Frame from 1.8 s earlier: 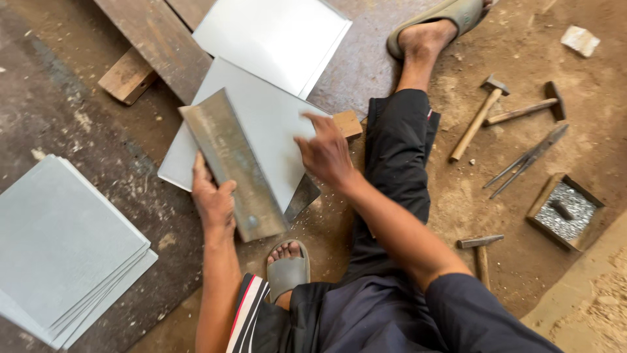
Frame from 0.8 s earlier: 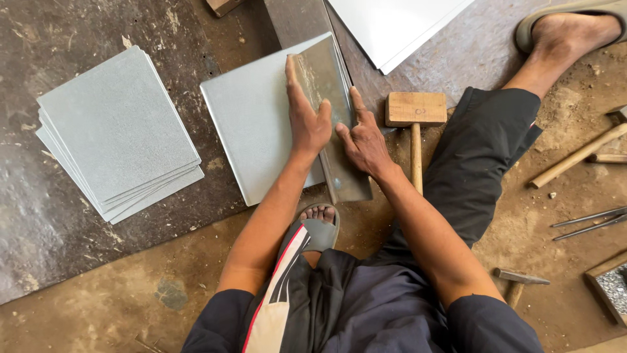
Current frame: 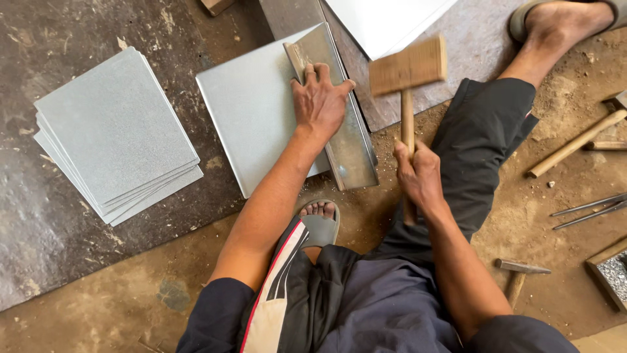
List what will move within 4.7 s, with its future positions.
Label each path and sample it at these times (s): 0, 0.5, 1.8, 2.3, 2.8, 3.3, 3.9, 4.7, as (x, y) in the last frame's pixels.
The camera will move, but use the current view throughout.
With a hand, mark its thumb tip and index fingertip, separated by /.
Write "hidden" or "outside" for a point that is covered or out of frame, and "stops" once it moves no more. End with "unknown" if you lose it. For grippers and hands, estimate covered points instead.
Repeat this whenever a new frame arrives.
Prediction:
square metal sheet: (276, 112) (276, 109) (273, 108) (266, 101) (264, 106) (265, 104) (273, 104) (273, 104)
wooden mallet: (407, 88) (358, 42) (367, 63) (375, 105) (388, 143) (388, 152) (395, 105) (372, 45)
left hand: (336, 96)/(350, 85) (334, 89)/(345, 81) (307, 89)/(279, 61) (304, 85)/(279, 62) (299, 85)/(277, 59) (300, 84)/(279, 59) (306, 86)/(281, 58) (307, 85)/(278, 58)
right hand: (400, 141)/(397, 156) (370, 104)/(375, 127) (384, 123)/(389, 148) (394, 166)/(396, 186) (401, 202)/(400, 224) (399, 211)/(399, 225) (396, 170)/(396, 187) (377, 113)/(383, 135)

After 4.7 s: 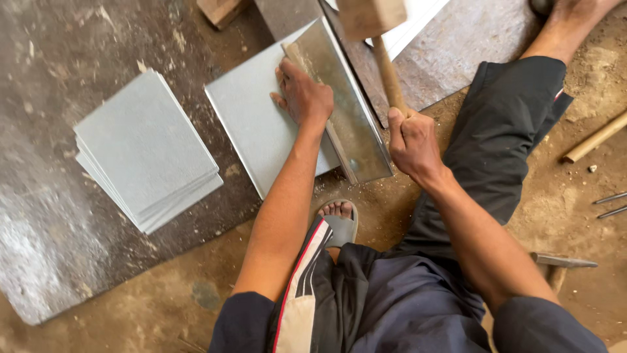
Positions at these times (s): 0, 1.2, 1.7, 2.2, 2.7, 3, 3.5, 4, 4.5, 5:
square metal sheet: (284, 108) (308, 110) (340, 74) (326, 80) (290, 116) (287, 115) (288, 115) (286, 107) stops
long steel guide plate: (338, 104) (339, 123) (305, 123) (322, 137) (331, 116) (339, 108) (344, 109) (336, 100) stops
wooden mallet: (378, 37) (436, 109) (434, 106) (434, 106) (434, 106) (434, 106) (428, 108) (376, 23) (355, 22) (344, 28)
left hand: (315, 85)/(285, 61) (329, 122)/(316, 73) (299, 133)/(283, 81) (303, 139)/(295, 89) (316, 124)/(289, 90) (325, 88)/(290, 57) (356, 97)/(358, 79) (338, 77)/(347, 71) stops
right hand: (388, 107)/(396, 130) (418, 138)/(438, 152) (382, 122)/(382, 133) (384, 63)/(402, 77) (366, 107)/(359, 86) (353, 115)/(359, 110) (421, 147)/(421, 160) (388, 85)/(384, 115) (378, 74)/(382, 108) (372, 76)/(381, 102)

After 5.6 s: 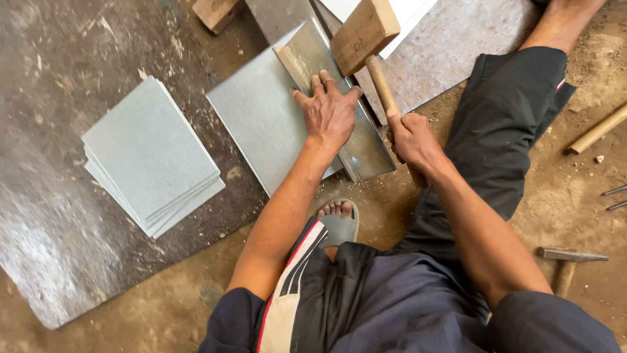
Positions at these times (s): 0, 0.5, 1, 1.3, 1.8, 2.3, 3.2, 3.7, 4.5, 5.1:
wooden mallet: (370, 57) (352, 50) (349, 48) (392, 51) (419, 89) (429, 113) (398, 131) (386, 119) (369, 83) (423, 89)
left hand: (344, 101)/(353, 91) (346, 102)/(354, 93) (322, 87)/(300, 58) (308, 83)/(270, 59) (304, 77)/(278, 58) (303, 80)/(280, 61) (304, 80)/(277, 58) (307, 77)/(281, 58) (305, 76)/(278, 58) (323, 77)/(286, 56)
right hand: (393, 112)/(395, 139) (378, 106)/(387, 126) (373, 98)/(386, 121) (396, 116)/(396, 147) (417, 151)/(413, 181) (427, 172)/(424, 201) (415, 188)/(419, 207) (409, 176)/(411, 193) (393, 139)/(401, 160) (430, 145)/(418, 181)

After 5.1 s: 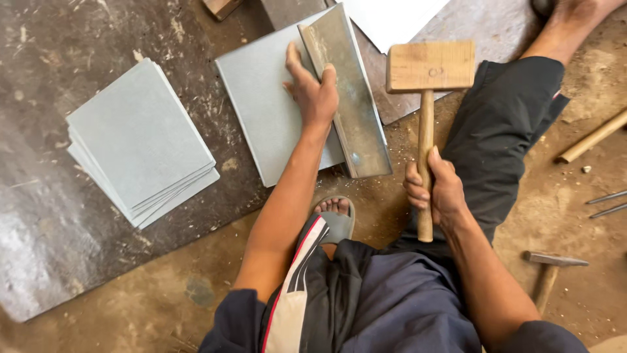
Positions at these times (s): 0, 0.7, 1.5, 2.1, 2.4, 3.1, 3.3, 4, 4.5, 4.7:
square metal sheet: (296, 98) (311, 95) (291, 106) stops
long steel guide plate: (345, 93) (347, 125) (326, 113) (340, 106) stops
wooden mallet: (428, 90) (424, 117) (424, 117) (424, 117) (424, 117) (373, 37) (377, 26) (374, 14) (398, 57) (397, 57)
left hand: (328, 71)/(292, 47) (329, 119)/(350, 71) (313, 118)/(277, 81) (330, 78)/(326, 37) (353, 97)/(363, 68) (347, 86)/(355, 85) (346, 85)/(355, 83) (346, 87)/(356, 77) (355, 98)/(360, 89) (356, 99)/(363, 86)
right hand: (432, 146)/(418, 181) (406, 68)/(423, 82) (365, 103)/(360, 73) (346, 116)/(355, 79) (417, 141)/(437, 122) (398, 92)/(396, 121) (394, 83)/(394, 116) (382, 84)/(388, 104) (416, 107)/(404, 131) (412, 104)/(408, 132)

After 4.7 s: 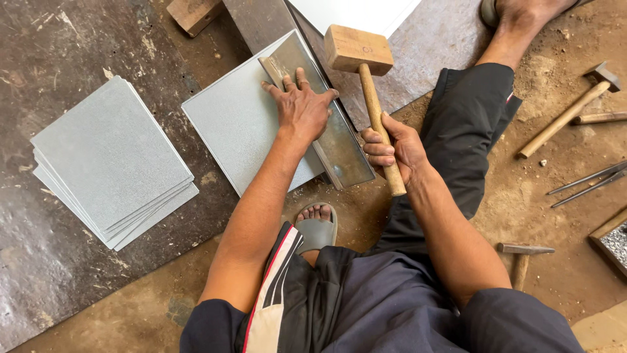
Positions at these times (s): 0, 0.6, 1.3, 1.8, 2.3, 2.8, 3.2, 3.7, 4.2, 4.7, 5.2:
square metal sheet: (265, 118) (264, 120) (266, 118) (254, 99) (250, 106) (249, 110) (247, 110) (251, 101) (250, 97) (276, 106) (273, 113)
long steel guide plate: (316, 112) (316, 112) (316, 114) (302, 97) (309, 108) (313, 114) (314, 111) (308, 102) (300, 97) (332, 106) (299, 116)
wooden mallet: (363, 69) (348, 61) (329, 62) (343, 67) (371, 103) (377, 125) (365, 121) (359, 83) (347, 54) (418, 96) (385, 108)
left hand: (329, 109)/(335, 96) (327, 100)/(334, 96) (308, 94)/(290, 67) (286, 89)/(255, 64) (286, 88)/(255, 64) (283, 88)/(259, 65) (282, 87)/(257, 63) (284, 86)/(258, 65) (286, 86)/(256, 64) (317, 93)/(281, 73) (287, 118)/(260, 77)
right hand: (381, 111)/(379, 137) (365, 125)/(371, 144) (358, 116)/(369, 134) (368, 124)/(373, 152) (388, 161)/(388, 187) (392, 186)/(394, 202) (385, 178)/(388, 191) (375, 143)/(380, 160) (363, 111)/(372, 132) (415, 153)/(404, 185) (397, 175)/(402, 201)

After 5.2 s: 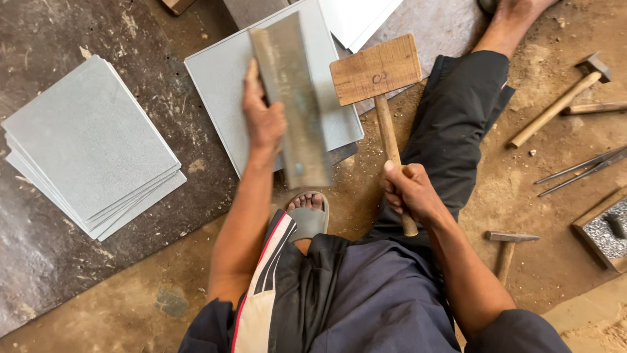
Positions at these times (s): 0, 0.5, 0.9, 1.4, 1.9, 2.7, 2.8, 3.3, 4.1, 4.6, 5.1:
square metal sheet: (272, 88) (272, 88) (272, 88) (166, 125) (93, 150) (104, 136) stops
long steel guide plate: (291, 102) (217, 253) (245, 254) (245, 254) (245, 254) (245, 254) (245, 254) (245, 254) (235, 246) (260, 124) (297, 91)
wooden mallet: (379, 94) (375, 92) (502, 124) (488, 128) (387, 102) (381, 108) stops
square metal sheet: (358, 16) (358, 16) (358, 16) (358, 16) (358, 16) outside outside (242, 69) (256, 82) (257, 87) (247, 79)
left hand: (278, 103)/(250, 59) (207, 247)/(194, 214) (274, 190)/(254, 156) (224, 167)/(215, 150) (102, 185)/(109, 177) (193, 232)/(190, 224) (206, 207)/(203, 198) (257, 116)/(248, 102) (217, 260)/(211, 257) (236, 108)/(228, 92) (275, 70)/(234, 36)
right hand: (390, 163)/(394, 190) (374, 173)/(384, 189) (427, 122)/(429, 134) (370, 145)/(372, 157) (402, 179)/(425, 192) (348, 18)/(348, 21) outside (332, 95)/(347, 78) (322, 96)/(321, 66) (318, 91)/(317, 74) (309, 106)/(322, 67)

